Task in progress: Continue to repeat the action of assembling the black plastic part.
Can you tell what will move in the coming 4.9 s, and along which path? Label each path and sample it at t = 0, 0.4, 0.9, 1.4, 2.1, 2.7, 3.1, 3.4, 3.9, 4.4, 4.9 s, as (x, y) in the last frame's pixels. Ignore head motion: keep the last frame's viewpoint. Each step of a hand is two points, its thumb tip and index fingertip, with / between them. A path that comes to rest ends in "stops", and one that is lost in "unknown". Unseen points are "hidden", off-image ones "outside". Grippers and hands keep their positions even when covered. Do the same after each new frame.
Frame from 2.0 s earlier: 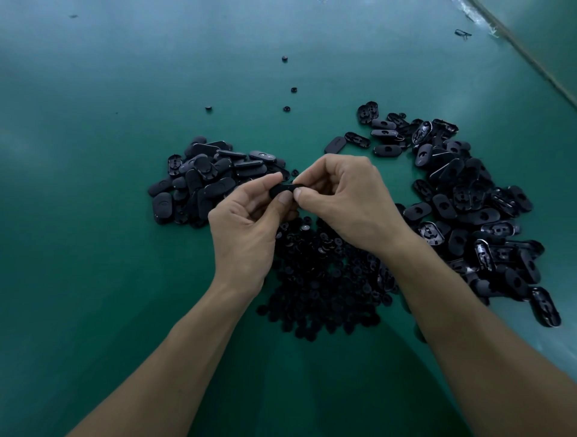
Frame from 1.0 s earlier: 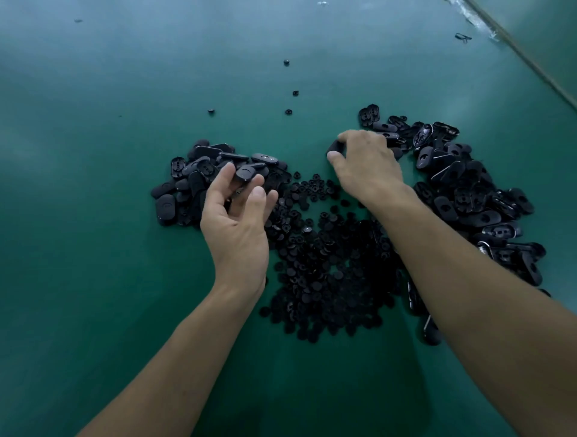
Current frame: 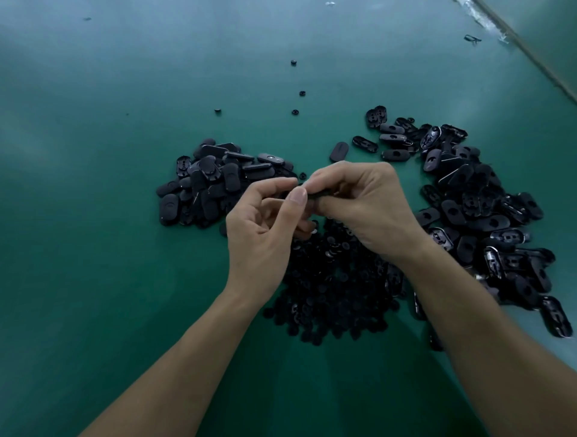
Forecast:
black oval plastic shell: (314, 194) (299, 191) (305, 189) (299, 198) (295, 193) (295, 191) (294, 188) (295, 191) (301, 193) (299, 194) (294, 195)
left hand: (297, 189)/(298, 187) (290, 192)/(284, 178) (298, 196)/(292, 189) (288, 185)/(298, 193) (280, 186)/(275, 186) (280, 188)/(281, 184) (282, 193)/(281, 184) (284, 195)/(284, 184) (288, 194)/(290, 182) (291, 197)/(294, 185) (292, 201)/(294, 188)
right hand: (305, 206)/(302, 190) (309, 212)/(304, 188) (312, 180)/(312, 178) (322, 188)/(317, 177) (319, 184)/(318, 191) (322, 197)/(309, 192) (322, 190)/(317, 191) (315, 186)/(305, 181) (319, 190)/(306, 179) (305, 197)/(306, 194) (303, 199)/(298, 194)

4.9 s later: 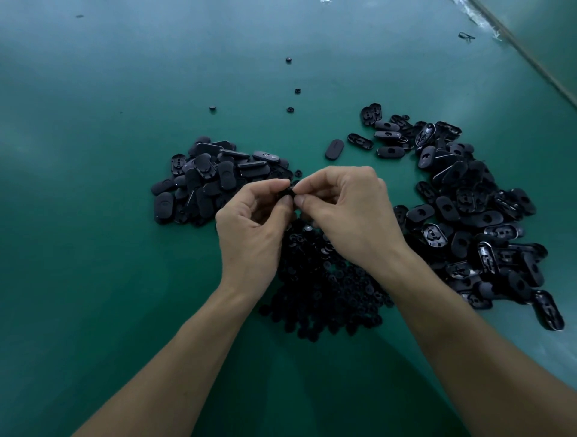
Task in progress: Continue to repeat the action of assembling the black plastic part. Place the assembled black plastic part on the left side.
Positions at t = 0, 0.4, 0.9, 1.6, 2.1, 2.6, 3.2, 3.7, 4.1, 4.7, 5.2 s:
right hand: (298, 197)/(294, 192) (301, 190)/(290, 184) (305, 196)/(293, 181) (304, 197)/(301, 191) (300, 195)/(297, 185) (311, 186)/(307, 182) (307, 184)/(299, 180) (302, 190)/(294, 185) (303, 194)/(300, 184) (305, 198)/(289, 188) (308, 198)/(300, 186)

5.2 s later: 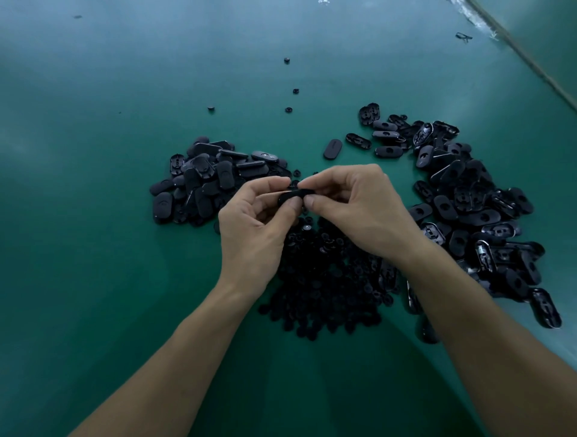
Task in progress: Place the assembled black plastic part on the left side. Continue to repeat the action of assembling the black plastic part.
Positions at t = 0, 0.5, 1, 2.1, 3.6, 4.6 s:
black oval plastic shell: (295, 195) (297, 200) (296, 203) (237, 179) stops
black oval plastic shell: (389, 151) (389, 151) (389, 151) (375, 161) (289, 197) (292, 195)
left hand: (297, 199)/(290, 183) (302, 205)/(297, 186) (301, 208)/(295, 188) (267, 190)/(244, 155) (283, 184)/(289, 194) (279, 188)/(274, 187)
right hand: (306, 198)/(298, 185) (307, 201)/(305, 195) (308, 201)/(304, 196) (370, 163)/(364, 155) (325, 180)/(323, 169) (318, 194)/(315, 195)

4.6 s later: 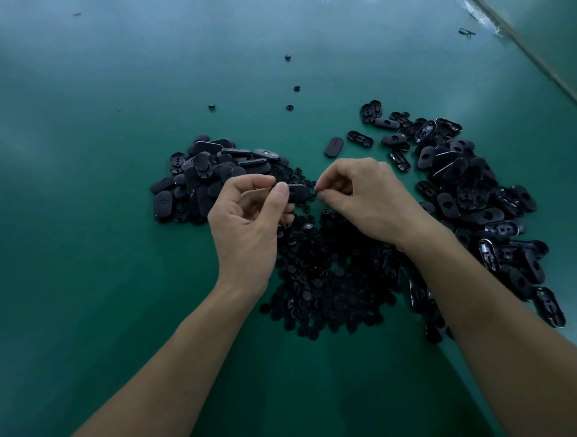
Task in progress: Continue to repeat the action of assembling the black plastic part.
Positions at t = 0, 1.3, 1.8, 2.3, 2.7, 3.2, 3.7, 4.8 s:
black oval plastic shell: (293, 193) (292, 186) (287, 186) (276, 188) (286, 188) (292, 190) (290, 193) (235, 171)
black oval plastic shell: (399, 160) (399, 160) (399, 160) (399, 160) (399, 160) (399, 160) (399, 160) (385, 158)
left hand: (280, 186)/(275, 184) (284, 191)/(287, 182) (284, 194)/(285, 182) (279, 186)/(276, 175) (284, 188)/(282, 174) (293, 194)/(289, 176) (293, 196)/(289, 181) (264, 187)/(208, 159)
right hand: (319, 192)/(316, 192) (302, 188)/(296, 185) (296, 190)/(293, 185) (292, 194)/(284, 181) (298, 192)/(290, 172) (302, 193)/(299, 187) (303, 193)/(299, 189) (403, 159)/(383, 143)

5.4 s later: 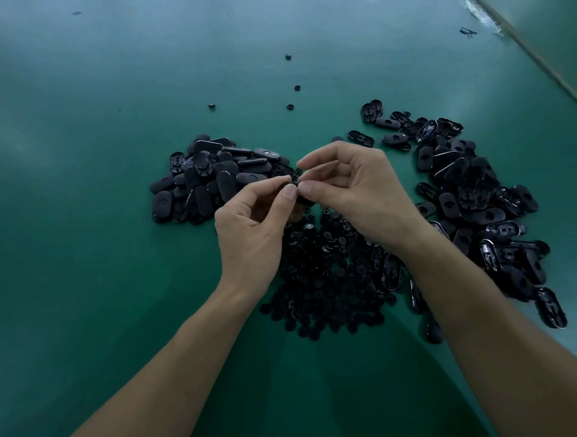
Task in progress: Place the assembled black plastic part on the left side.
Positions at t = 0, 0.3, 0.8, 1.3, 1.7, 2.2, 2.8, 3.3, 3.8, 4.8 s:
black oval plastic shell: (302, 194) (296, 192) (292, 187) (298, 196) (294, 188) (293, 188) (292, 188) (278, 192) (296, 195) (295, 194)
left hand: (289, 188)/(290, 180) (278, 186)/(284, 183) (302, 191)/(289, 170) (288, 187)/(280, 181) (283, 187)/(281, 184) (283, 190)/(284, 178) (291, 195)/(292, 181) (287, 191)/(283, 179) (303, 200)/(286, 181) (299, 199)/(287, 177)
right hand: (299, 188)/(299, 170) (306, 187)/(303, 185) (317, 167)/(312, 158) (324, 192)/(326, 187) (332, 175)/(329, 170) (303, 180)/(299, 174) (304, 191)/(299, 187) (297, 196)/(285, 184) (308, 194)/(303, 183) (306, 196)/(308, 192)

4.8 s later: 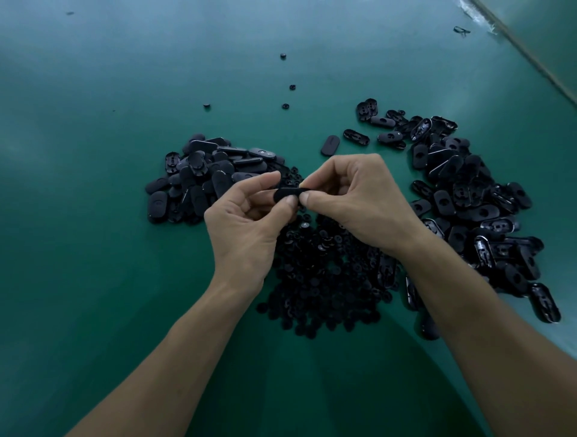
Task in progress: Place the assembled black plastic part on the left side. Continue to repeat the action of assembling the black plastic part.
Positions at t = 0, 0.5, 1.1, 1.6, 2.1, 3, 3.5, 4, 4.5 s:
black oval plastic shell: (290, 194) (276, 185) (228, 166) stops
black oval plastic shell: (356, 137) (356, 137) (355, 147) (306, 182) (292, 195) (286, 196) (287, 186) stops
left hand: (294, 198)/(282, 177) (271, 190)/(274, 176) (262, 187)/(213, 162) (283, 187)/(282, 171) (279, 188)/(285, 181) (287, 188)/(276, 183) (276, 185)/(277, 180) (279, 191)/(278, 178) (286, 193)/(284, 178)
right hand: (301, 195)/(304, 191) (354, 157)/(349, 137) (371, 145)/(358, 138) (315, 181)/(300, 168) (301, 188)/(301, 186) (320, 192)/(324, 190) (321, 189)/(327, 186) (313, 176)/(310, 171) (298, 188)/(296, 185)

